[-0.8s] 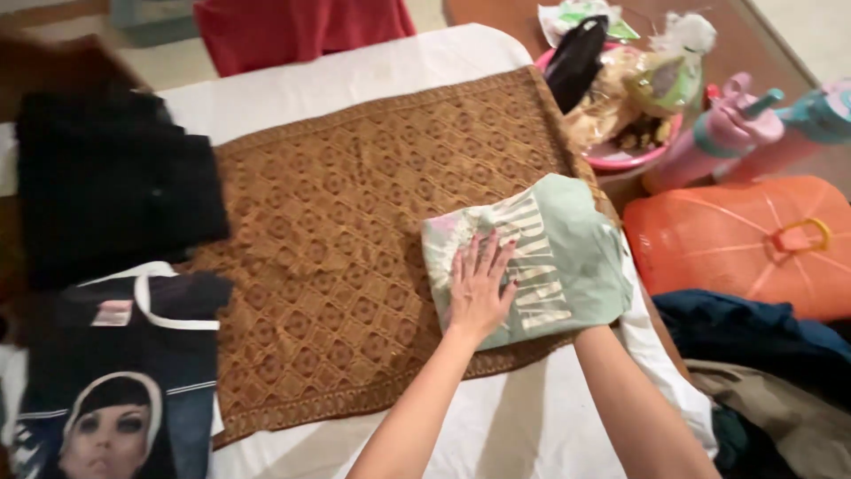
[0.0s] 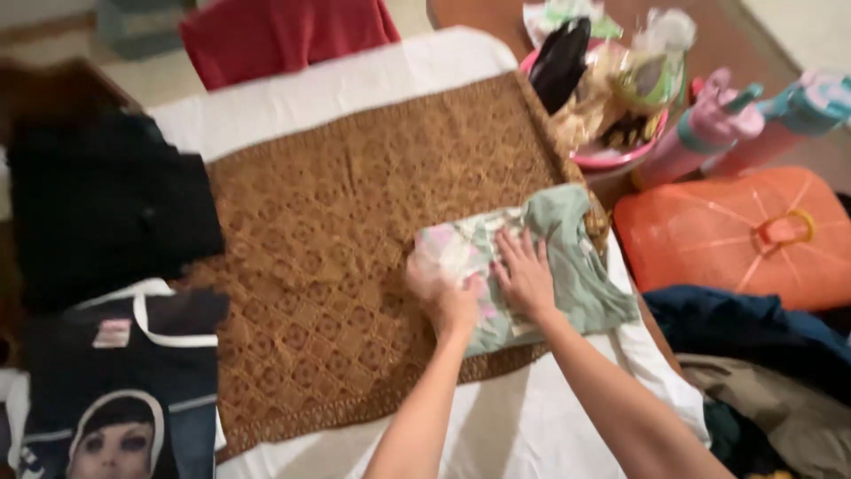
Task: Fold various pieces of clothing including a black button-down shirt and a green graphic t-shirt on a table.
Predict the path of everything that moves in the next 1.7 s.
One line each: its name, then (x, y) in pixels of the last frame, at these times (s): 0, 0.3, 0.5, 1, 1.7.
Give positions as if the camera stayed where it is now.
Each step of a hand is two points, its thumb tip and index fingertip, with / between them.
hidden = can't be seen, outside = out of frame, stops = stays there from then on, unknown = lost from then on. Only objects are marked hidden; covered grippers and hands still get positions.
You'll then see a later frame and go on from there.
green Nirvana graphic t-shirt: (521, 270) (523, 268) (503, 262) (414, 248) (319, 259)
left hand: (479, 275)/(443, 245) (461, 265)/(450, 263) (449, 258)/(444, 262) (342, 262)/(380, 258) (257, 276)/(273, 253)
right hand: (498, 269)/(500, 237) (464, 377)/(460, 373) (445, 321)/(445, 320) (442, 236)/(424, 249) (355, 237)/(346, 241)

